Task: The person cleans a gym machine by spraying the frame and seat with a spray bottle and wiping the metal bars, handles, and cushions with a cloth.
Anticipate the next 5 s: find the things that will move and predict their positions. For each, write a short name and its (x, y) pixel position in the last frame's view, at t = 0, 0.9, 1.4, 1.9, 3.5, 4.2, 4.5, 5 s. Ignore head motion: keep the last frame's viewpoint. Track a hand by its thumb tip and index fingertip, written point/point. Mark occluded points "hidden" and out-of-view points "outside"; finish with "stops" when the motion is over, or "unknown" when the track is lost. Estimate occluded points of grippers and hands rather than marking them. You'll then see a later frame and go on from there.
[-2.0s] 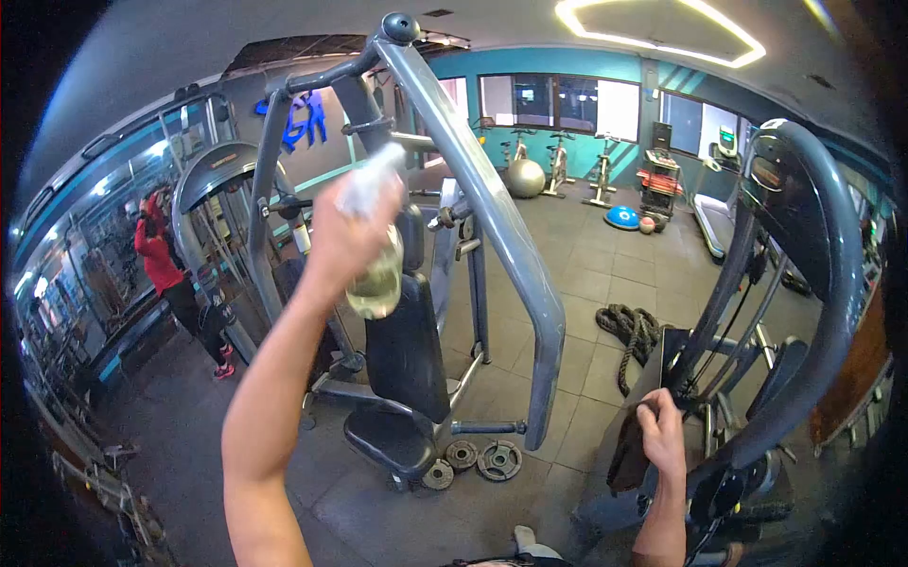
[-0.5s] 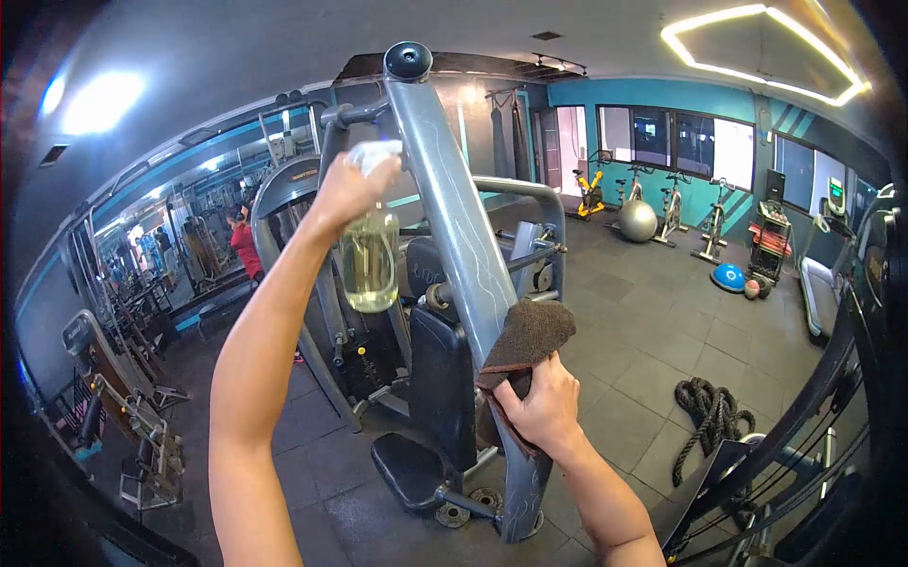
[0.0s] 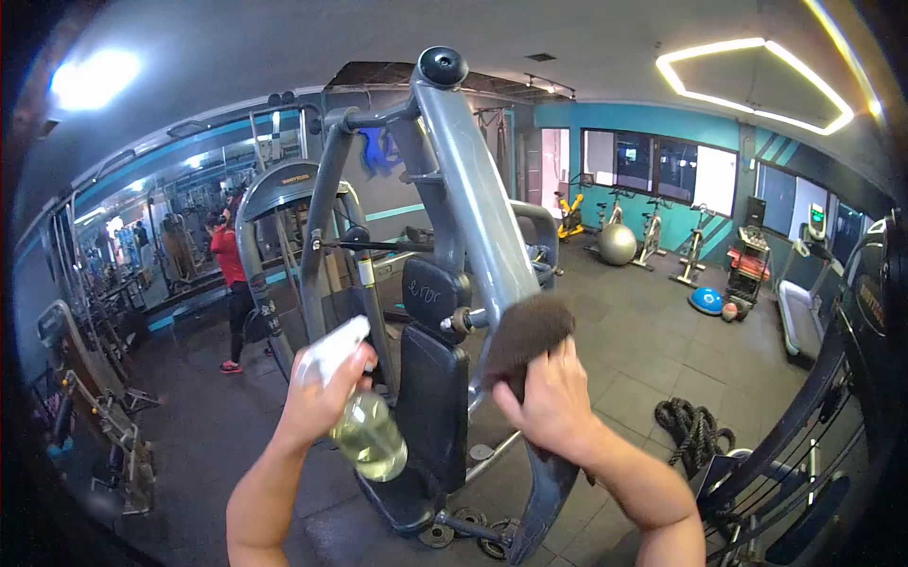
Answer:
clear spray bottle with white trigger: (360, 414) (275, 405) (282, 414) (282, 432) hidden (399, 531) (396, 511) (344, 479)
dark brown cleaning cloth: (526, 340) (500, 57) (475, 78) (523, 281) hidden (476, 275) (451, 123) (487, 185)
left hand: (363, 352)/(370, 356) (282, 408)/(289, 411) (286, 409)/(293, 413) (290, 429)/(297, 432) unknown
right hand: (500, 385)/(527, 341) (431, 82)/(444, 70) (422, 50)/(458, 38) (503, 332)/(538, 258) unknown

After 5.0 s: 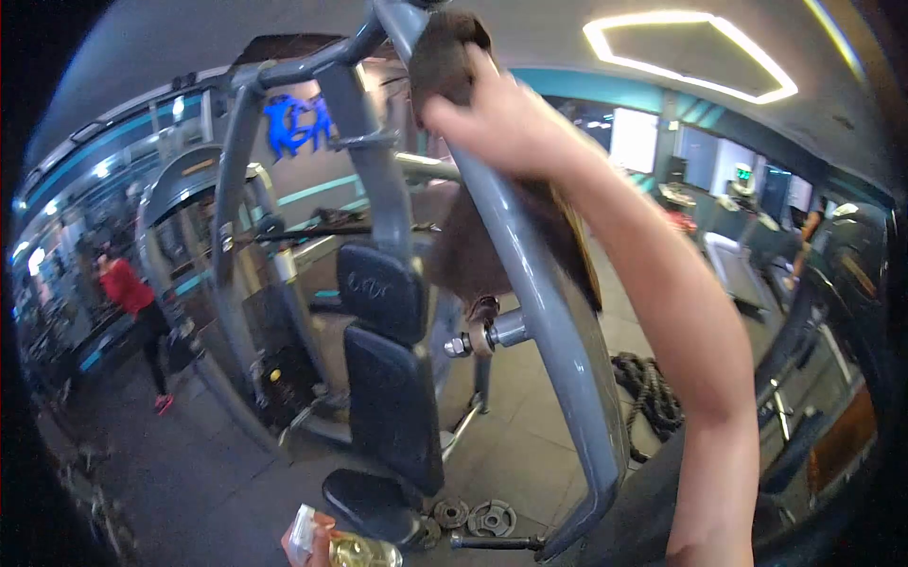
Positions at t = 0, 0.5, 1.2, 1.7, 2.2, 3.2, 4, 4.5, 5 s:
clear spray bottle with white trigger: (345, 549) (263, 481) (303, 456) (300, 418) (305, 384) (343, 235) (301, 294) (312, 252) (249, 339)
dark brown cleaning cloth: (475, 142) (514, 179) (499, 48) (548, 280) (583, 340) (623, 419) (495, 219) (389, 222) (295, 323)
left hand: (320, 526)/(327, 525) (267, 480)/(277, 476) (312, 458)/(318, 455) (303, 422)/(313, 424) unknown
right hand: (431, 112)/(479, 56) (489, 226)/(541, 149) (346, 1)/outside (542, 212)/(560, 211) unknown

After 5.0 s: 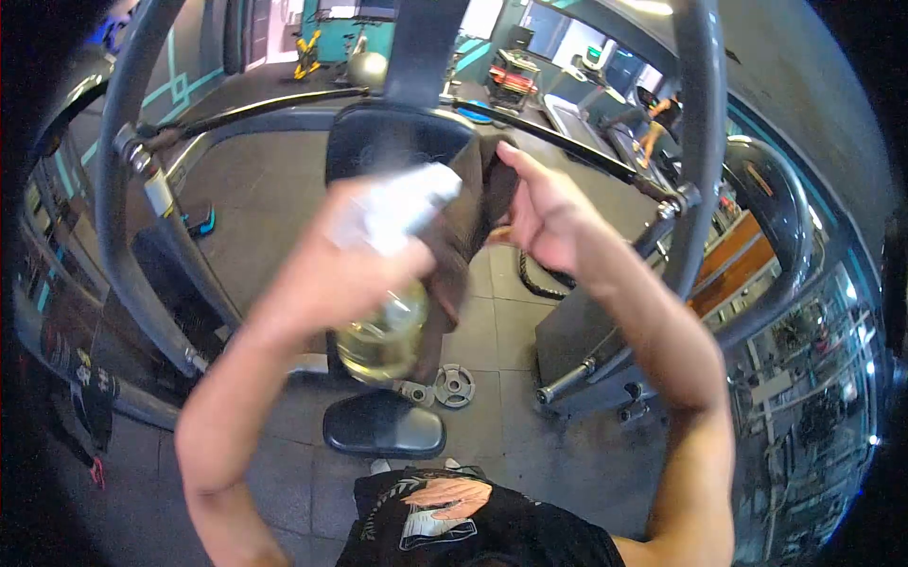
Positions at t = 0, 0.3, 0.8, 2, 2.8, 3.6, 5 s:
clear spray bottle with white trigger: (386, 295) (429, 361) (503, 343) (528, 275) (599, 151) (432, 361) hidden
dark brown cleaning cloth: (465, 227) (447, 302) (769, 69) (681, 109) (699, 106) (676, 135) hidden
left hand: (422, 245)/(436, 210) (477, 366)/(474, 334) (537, 328)/(530, 317) (544, 252)/(539, 248) (636, 102)/(625, 109) (444, 330)/(443, 334) unknown
right hand: (499, 149)/(472, 177) (488, 265)/(470, 265) (765, 61)/(758, 44) (680, 112)/(711, 58) (685, 132)/(735, 99) (654, 115)/(658, 88) unknown

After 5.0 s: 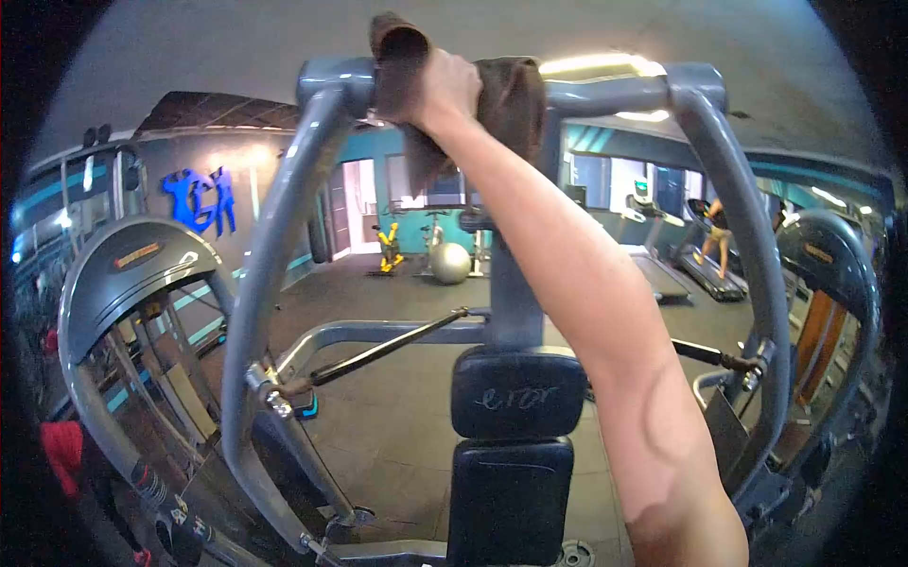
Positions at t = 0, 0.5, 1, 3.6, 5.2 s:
dark brown cleaning cloth: hidden hidden (446, 108) (500, 132) (629, 189)

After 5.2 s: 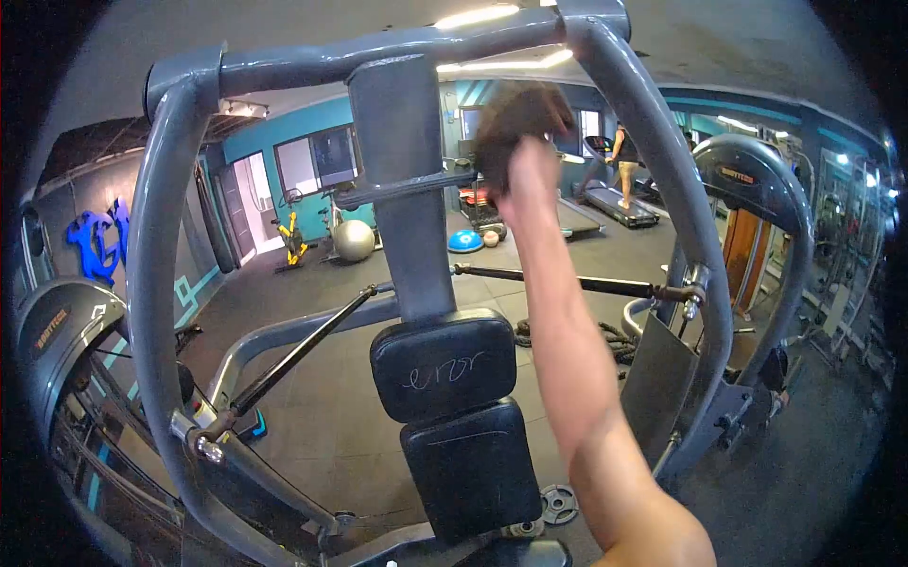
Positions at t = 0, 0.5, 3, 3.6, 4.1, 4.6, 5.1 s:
clear spray bottle with white trigger: (392, 563) outside hidden (488, 544) (510, 551) (603, 557) (704, 457)
dark brown cleaning cloth: (521, 130) (459, 136) hidden (586, 159) (729, 303) (639, 171) (715, 323)
left hand: outside/(400, 566) (420, 559)/(407, 549) unknown
right hand: (518, 125)/(496, 115) (457, 139)/(459, 143) unknown

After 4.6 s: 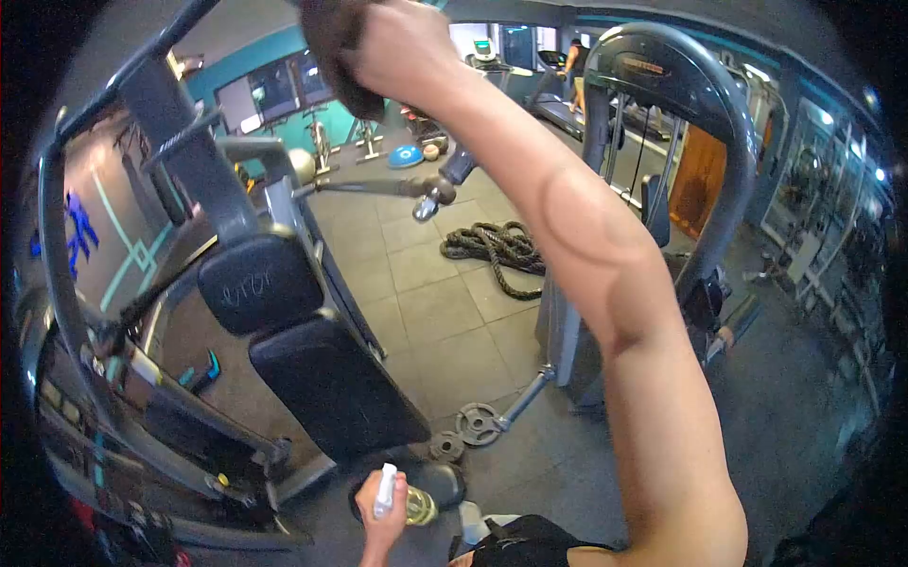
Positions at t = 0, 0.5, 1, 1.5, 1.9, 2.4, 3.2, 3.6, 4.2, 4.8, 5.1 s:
clear spray bottle with white trigger: (406, 500) (450, 419) (455, 319) (437, 438) (412, 494) (390, 516) (432, 521) (428, 511) (518, 466) (600, 298) (581, 276)
dark brown cleaning cloth: (340, 54) (536, 229) (555, 230) (403, 199) (420, 201) (382, 181) (402, 236) (553, 230) (324, 41) (568, 318) (579, 301)
left hand: (399, 481)/(400, 483) (440, 373)/(435, 372) (440, 264)/(430, 270) (420, 410)/(421, 412) (403, 473)/(406, 476) (378, 501)/(382, 502) (411, 496)/(416, 498) (420, 494)/(414, 486) (485, 451)/(484, 454) (582, 260)/(563, 271) (555, 204)/(537, 225)
right hand: (359, 53)/(370, 47) (530, 240)/(518, 202) (521, 263)/(519, 228) (388, 200)/(395, 197) (418, 212)/(399, 168) (349, 193)/(353, 185) (420, 203)/(412, 188) (537, 243)/(545, 211) (368, 23)/(351, 24) (568, 323)/(554, 311) (584, 303)/(567, 291)

